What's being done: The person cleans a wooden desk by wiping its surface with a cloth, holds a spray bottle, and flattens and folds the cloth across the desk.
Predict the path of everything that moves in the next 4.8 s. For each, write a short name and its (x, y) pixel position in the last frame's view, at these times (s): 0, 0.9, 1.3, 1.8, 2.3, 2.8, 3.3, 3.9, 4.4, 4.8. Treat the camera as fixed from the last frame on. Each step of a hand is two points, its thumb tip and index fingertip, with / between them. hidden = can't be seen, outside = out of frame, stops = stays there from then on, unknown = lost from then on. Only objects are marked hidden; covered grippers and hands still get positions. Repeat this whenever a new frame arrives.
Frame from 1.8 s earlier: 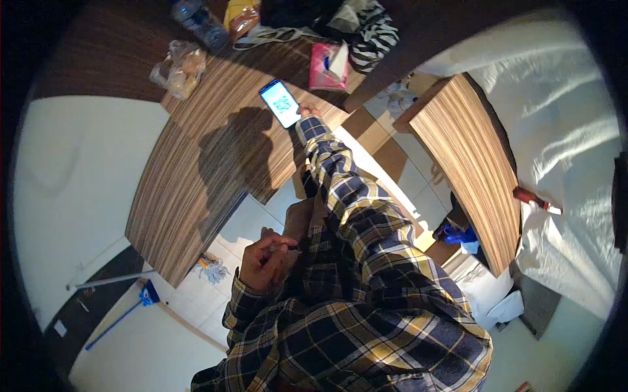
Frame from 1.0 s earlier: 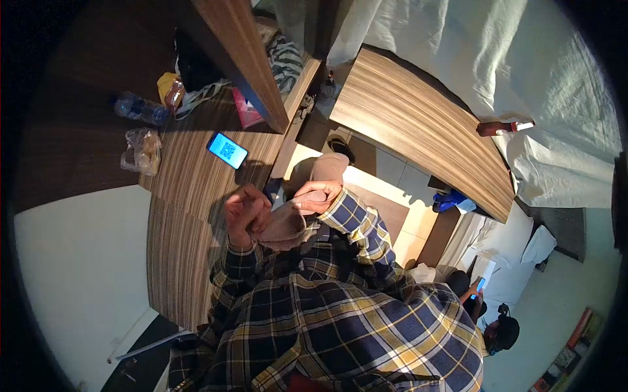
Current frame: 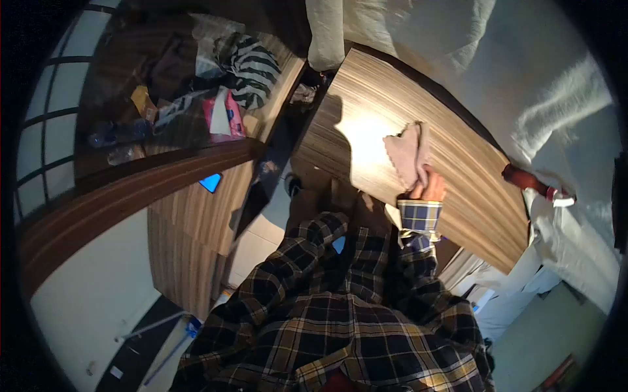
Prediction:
pink cleaning cloth: (408, 154) (424, 157) (428, 158) (429, 156) (429, 157) (433, 159) (423, 152) (368, 100) (386, 132) (334, 113)
left hand: (350, 219)/(351, 217) (327, 189)/(343, 163) (331, 194)/(344, 166) (340, 189)/(349, 166) (346, 177)/(354, 163) (335, 188)/(342, 170) (326, 198)/(337, 178) (359, 212)/(366, 180) (361, 206)/(365, 175) (354, 206)/(358, 192)
right hand: (421, 181)/(426, 166) (426, 183)/(434, 172) (428, 181)/(437, 172) (431, 181)/(439, 171) (430, 181)/(439, 172) (440, 179)/(450, 180) (451, 178)/(475, 171) (347, 124)/(340, 102) (376, 146)/(359, 130) (323, 124)/(322, 105)

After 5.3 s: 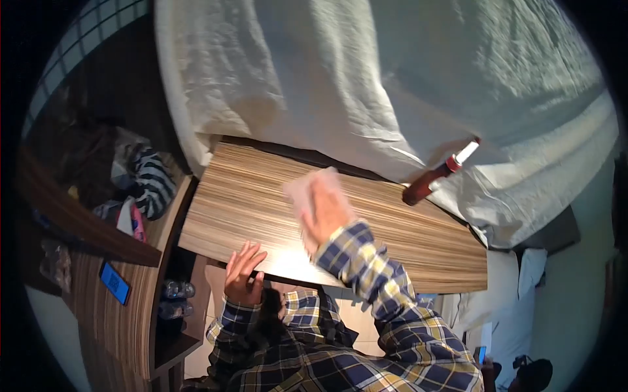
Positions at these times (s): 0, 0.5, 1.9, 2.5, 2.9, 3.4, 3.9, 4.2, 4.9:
pink cleaning cloth: (318, 204) (448, 239) (324, 182) (235, 167) (210, 227) (233, 179) (251, 201) (276, 236) (234, 238)
red-brown spray bottle with white trigger head: (436, 177) (436, 177) (436, 177) (436, 177) (436, 177) (436, 177) (436, 177) (436, 177) (351, 209)
left hand: (264, 274)/(263, 255) (268, 268)/(269, 243) (276, 270)/(275, 245) (214, 250)/(215, 231) (223, 236)/(221, 213) (242, 245)/(236, 219) (285, 197)/(256, 176) (309, 249)/(291, 211) (257, 235)/(236, 209)
right hand: (308, 213)/(318, 186) (445, 223)/(455, 215) (308, 175)/(310, 163) (215, 172)/(207, 156) (216, 248)/(192, 233) (222, 189)/(218, 164) (271, 246)/(261, 230) (468, 198)/(487, 186) (302, 189)/(304, 185)

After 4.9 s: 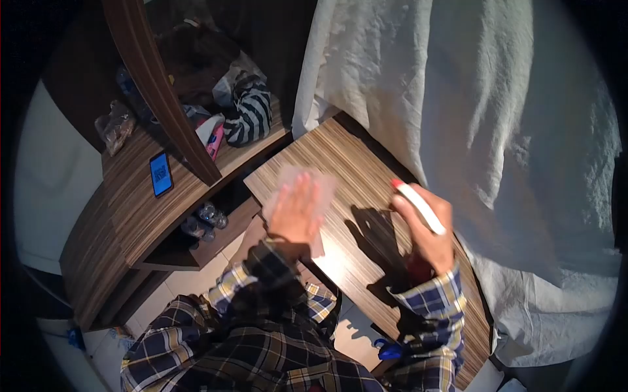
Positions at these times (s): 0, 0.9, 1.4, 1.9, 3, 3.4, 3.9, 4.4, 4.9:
pink cleaning cloth: (299, 206) (309, 179) (368, 203) (312, 147) (299, 183) (335, 218) (357, 158) (359, 267) (299, 158)
red-brown spray bottle with white trigger head: (420, 245) (507, 257) (478, 242) (480, 228) (521, 265) (519, 266) (522, 268) (495, 253) (437, 227)
left hand: (321, 216)/(317, 182) (336, 191)/(342, 164) (386, 225)/(400, 194) (337, 140)/(327, 116) (330, 187)/(322, 157) (355, 243)/(370, 212) (382, 162)/(369, 152) (379, 291)/(396, 260) (328, 154)/(321, 126)
right hand: (395, 201)/(397, 198) (519, 226)/(556, 209) (472, 195)/(469, 184) (492, 181)/(486, 169) (570, 238)/(565, 211) (572, 241)/(570, 213) (572, 245)/(573, 216) (503, 206)/(516, 184) (426, 185)/(434, 193)

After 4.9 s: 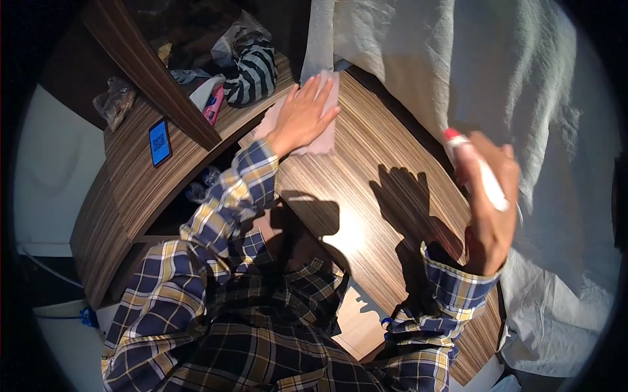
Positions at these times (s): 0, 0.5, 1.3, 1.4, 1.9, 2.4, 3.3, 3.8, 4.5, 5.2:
pink cleaning cloth: (302, 116) (368, 221) (406, 231) (389, 246) (340, 193) (302, 170) (281, 166) (285, 148) (338, 198) (395, 249)
red-brown spray bottle with white trigger head: (466, 211) (551, 277) (552, 285) (552, 285) (518, 281) (540, 310) (414, 209) (449, 215) (537, 288) (432, 341)
left hand: (336, 111)/(329, 80) (395, 256)/(416, 222) (429, 256)/(448, 220) (407, 269)/(430, 234) (372, 206)/(380, 172) (314, 173)/(313, 134) (315, 183)/(310, 140) (319, 147)/(316, 109) (349, 228)/(374, 199) (410, 278)/(441, 262)
right hand: (459, 154)/(466, 166) (604, 268)/(607, 223) (520, 213)/(518, 182) (516, 212)/(514, 181) (506, 204)/(506, 176) (533, 219)/(535, 186) (390, 153)/(409, 171) (470, 148)/(457, 149) (577, 307)/(589, 280) (488, 379)/(528, 305)

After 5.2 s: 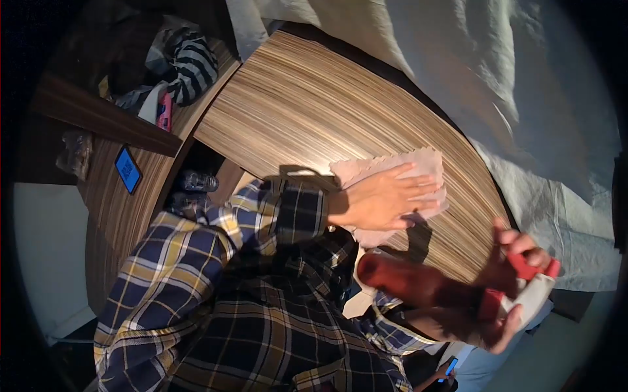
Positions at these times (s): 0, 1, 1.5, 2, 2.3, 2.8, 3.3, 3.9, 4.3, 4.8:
pink cleaning cloth: (391, 194) (261, 129) (259, 131) (258, 130) (260, 125) (267, 109) (320, 166) (414, 131) (439, 210) (387, 115)
red-brown spray bottle with white trigger head: (451, 294) (372, 229) (355, 245) (360, 251) (366, 242) (360, 233) (403, 259) (420, 266) (419, 274) (409, 276)
left hand: (414, 220)/(443, 197) (299, 117)/(306, 78) (295, 117)/(302, 78) (297, 119)/(305, 82) (298, 121)/(303, 87) (308, 105)/(286, 65) (347, 193)/(360, 145) (449, 143)/(448, 119) (445, 240)/(465, 231) (420, 131)/(425, 102)
right hand: (515, 328)/(545, 243) (442, 179)/(420, 160) (389, 196)/(377, 169) (394, 207)/(389, 174) (428, 201)/(408, 166) (402, 184)/(388, 165) (460, 234)/(454, 213) (452, 251)/(446, 230) (452, 271)/(453, 249) (454, 271)/(458, 250)

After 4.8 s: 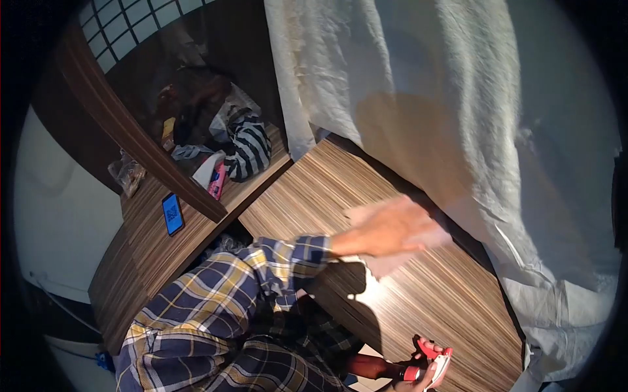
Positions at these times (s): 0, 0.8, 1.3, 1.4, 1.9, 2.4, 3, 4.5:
pink cleaning cloth: (397, 233) (282, 228) (293, 200) (285, 217) (293, 202) (285, 220) (319, 265) (333, 199)
red-brown spray bottle with white trigger head: (392, 370) (329, 316) (328, 310) (325, 309) (320, 309) (321, 306) (337, 319) (374, 358)
left hand: (422, 248)/(432, 221) (308, 236)/(302, 199) (321, 204)/(319, 171) (314, 226)/(313, 190) (325, 203)/(323, 169) (302, 241)/(307, 208) (344, 289)/(358, 252) (361, 209)/(366, 174)
right hand: (436, 370)/(445, 352) (318, 283)/(333, 275) (322, 276)/(329, 278) (320, 274)/(327, 275) (312, 277)/(320, 275) (313, 279)/(318, 271) (341, 301)/(347, 288) (370, 339)/(379, 324)

